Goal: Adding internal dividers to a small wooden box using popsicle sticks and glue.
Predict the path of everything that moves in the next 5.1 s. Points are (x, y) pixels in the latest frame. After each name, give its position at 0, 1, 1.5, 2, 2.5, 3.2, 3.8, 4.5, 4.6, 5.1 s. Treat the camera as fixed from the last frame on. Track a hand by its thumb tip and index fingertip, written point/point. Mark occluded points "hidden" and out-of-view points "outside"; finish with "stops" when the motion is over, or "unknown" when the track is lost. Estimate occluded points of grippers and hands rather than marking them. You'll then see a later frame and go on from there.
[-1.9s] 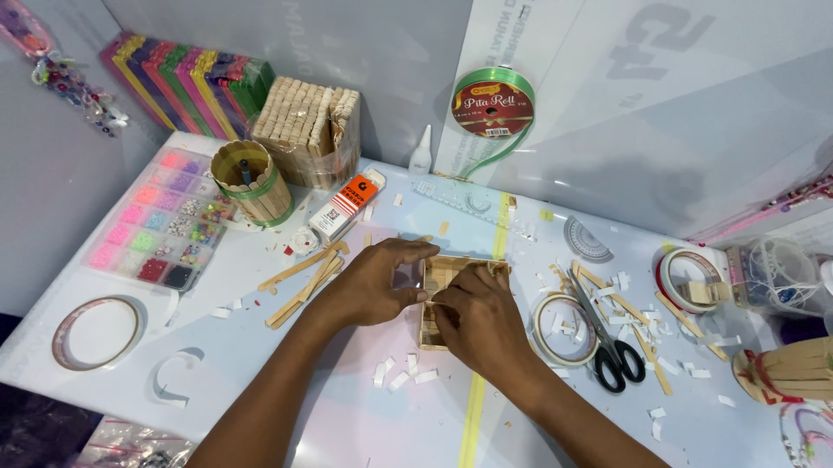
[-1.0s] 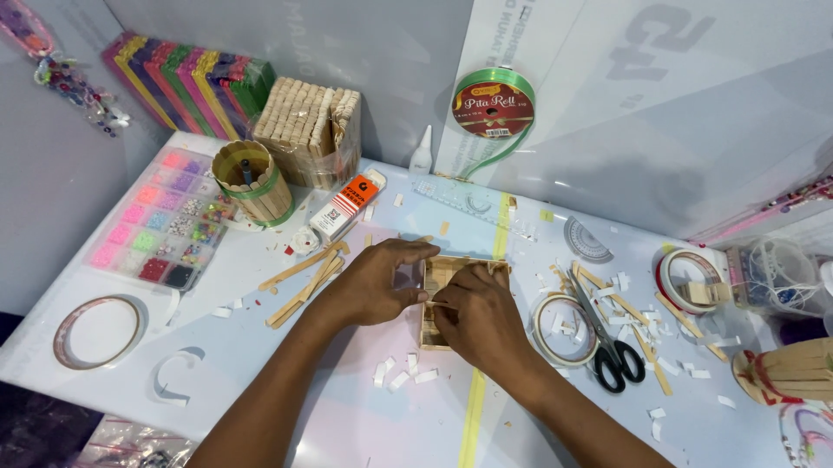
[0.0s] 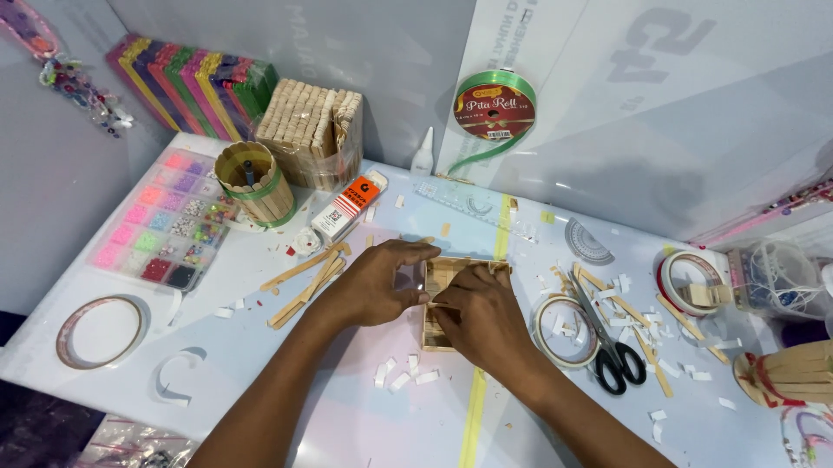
left hand: (425, 297)/(439, 252) (434, 315)/(436, 233) (431, 317)/(426, 235) (424, 312)/(442, 257) (437, 316)/(441, 301) (440, 318)/(441, 306) (440, 281)/(469, 262) (425, 294)/(438, 235) stops
right hand: (439, 312)/(436, 305) (452, 314)/(449, 309) (452, 314)/(447, 309) (447, 315)/(447, 310) (455, 315)/(456, 314) (457, 317)/(457, 316) (444, 311)/(446, 309) (430, 309)/(434, 310) stops

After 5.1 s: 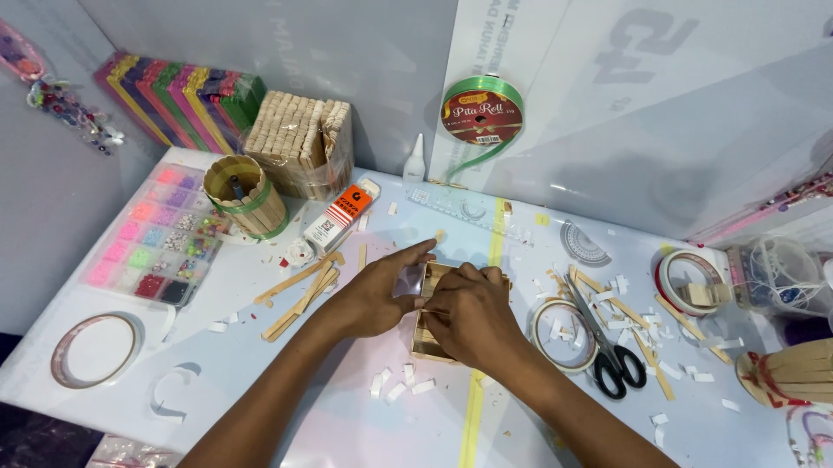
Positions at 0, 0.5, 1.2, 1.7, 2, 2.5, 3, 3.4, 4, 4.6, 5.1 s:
small wooden popsicle-stick box: (456, 309) (462, 317) (443, 303) (437, 330) (443, 331) (437, 327) (437, 327) (437, 325) (447, 321) (430, 313) (430, 313)
small piece of white double-sided tape: hidden hidden (494, 314) (506, 323) (495, 334) (483, 341) (483, 339) hidden hidden hidden (509, 297)
left hand: (421, 302)/(432, 242) (419, 325)/(415, 249) (411, 268)/(428, 241) (455, 278)/(460, 254) (458, 311)/(452, 322) (463, 315)/(455, 319) (463, 315)/(452, 321) (452, 314)/(446, 326) (442, 307)/(449, 314) (388, 229)/(392, 201) (396, 236)/(403, 219)
right hand: (429, 316)/(428, 317) (477, 278)/(470, 271) (477, 320)/(501, 322) (511, 332)/(513, 338) (496, 340)/(493, 339) (484, 344)/(485, 352) (483, 342)/(482, 350) (499, 333)/(496, 331) (547, 372)/(529, 347) (538, 361)/(539, 364) (514, 303)/(523, 307)

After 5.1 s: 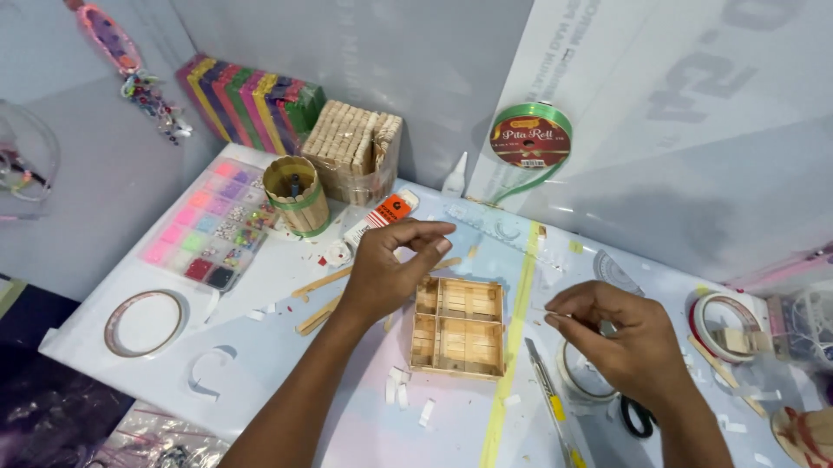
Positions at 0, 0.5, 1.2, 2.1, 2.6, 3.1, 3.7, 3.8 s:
small piece of white double-sided tape: (548, 313) (493, 295) (517, 306) (549, 333) (539, 343) (540, 342) (544, 333) (541, 332)
left hand: (446, 244)/(453, 229) (486, 279)/(491, 298) (514, 306)/(524, 295) (546, 356)/(520, 371) (548, 336)/(538, 352) (541, 327)/(526, 351) (557, 344)/(549, 342) (550, 339)/(545, 341)
right hand: (553, 320)/(561, 325) (502, 308)/(508, 309) (515, 316)/(517, 309) (556, 345)/(558, 339) (532, 351)/(538, 367) (549, 349)/(531, 359) (557, 342)/(543, 353) (555, 343)/(540, 354)

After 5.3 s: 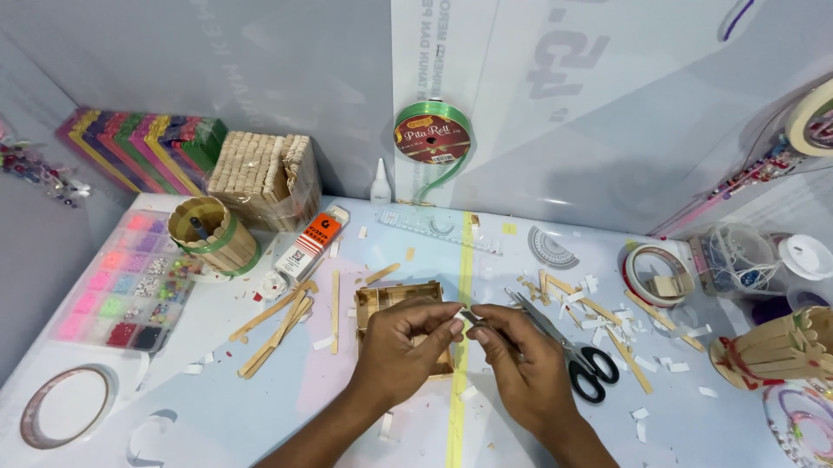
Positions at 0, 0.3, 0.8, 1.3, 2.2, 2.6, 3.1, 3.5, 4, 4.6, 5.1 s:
yellow and clear utility knife: (492, 331) (488, 336) (496, 337) (499, 377) (485, 333) (484, 333) (483, 334) (498, 354) (494, 351) (501, 354) (502, 363)
left hand: (458, 323)/(464, 309) (462, 328)/(465, 317) (467, 329)/(472, 331) (463, 331)/(468, 322) (468, 337)/(470, 326) (467, 336)/(471, 326) (468, 336)/(471, 325) (466, 333)/(470, 325) stops
right hand: (480, 337)/(478, 311) (477, 338)/(468, 311) (482, 335)/(472, 320) (487, 344)/(483, 335) (482, 345)/(477, 338) stops

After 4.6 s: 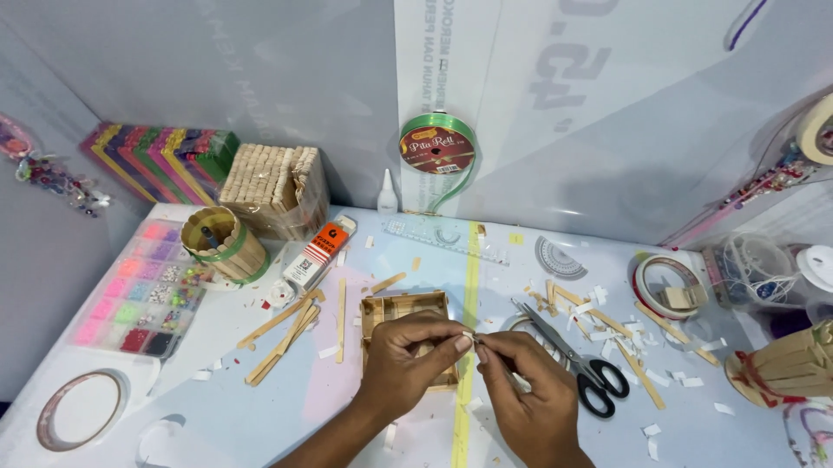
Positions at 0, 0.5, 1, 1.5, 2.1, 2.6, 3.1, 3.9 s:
yellow and clear utility knife: (501, 364) (500, 374) (500, 373) (505, 366) (502, 370) (506, 351) (489, 346) (486, 346)

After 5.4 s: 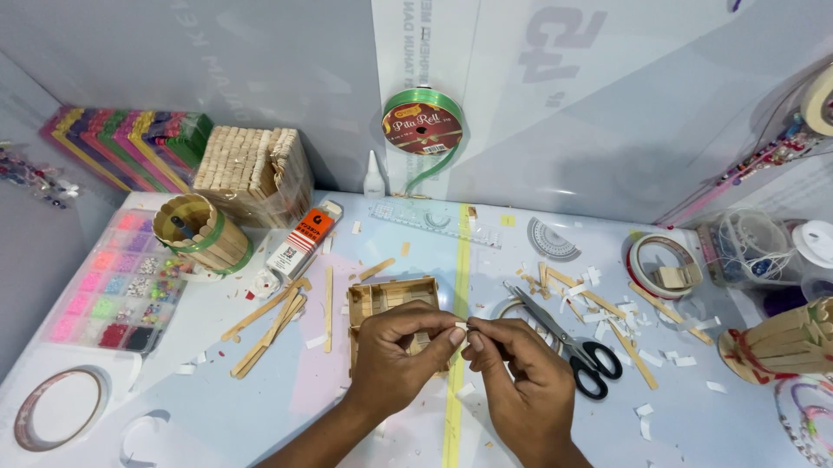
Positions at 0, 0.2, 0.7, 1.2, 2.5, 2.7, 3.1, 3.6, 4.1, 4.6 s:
yellow and clear utility knife: (492, 351) (495, 351) (495, 353) (496, 355) hidden hidden hidden (487, 388) (515, 397) (523, 434)
left hand: (463, 331)/(465, 328) (462, 330)/(464, 327) (462, 330)/(464, 326) (460, 329)/(463, 319) (454, 326)/(456, 325) (448, 323)/(451, 321) (440, 317)/(445, 326) (455, 327)/(451, 326) (447, 317)/(436, 313) (451, 321)/(440, 330)
right hand: (476, 340)/(471, 324) (471, 340)/(471, 323) (475, 341)/(472, 323) (473, 336)/(466, 320) (471, 343)/(462, 324) (471, 344)/(459, 324) (466, 344)/(453, 326) (468, 341)/(459, 323) (488, 320)/(486, 296) (465, 336)/(461, 330)

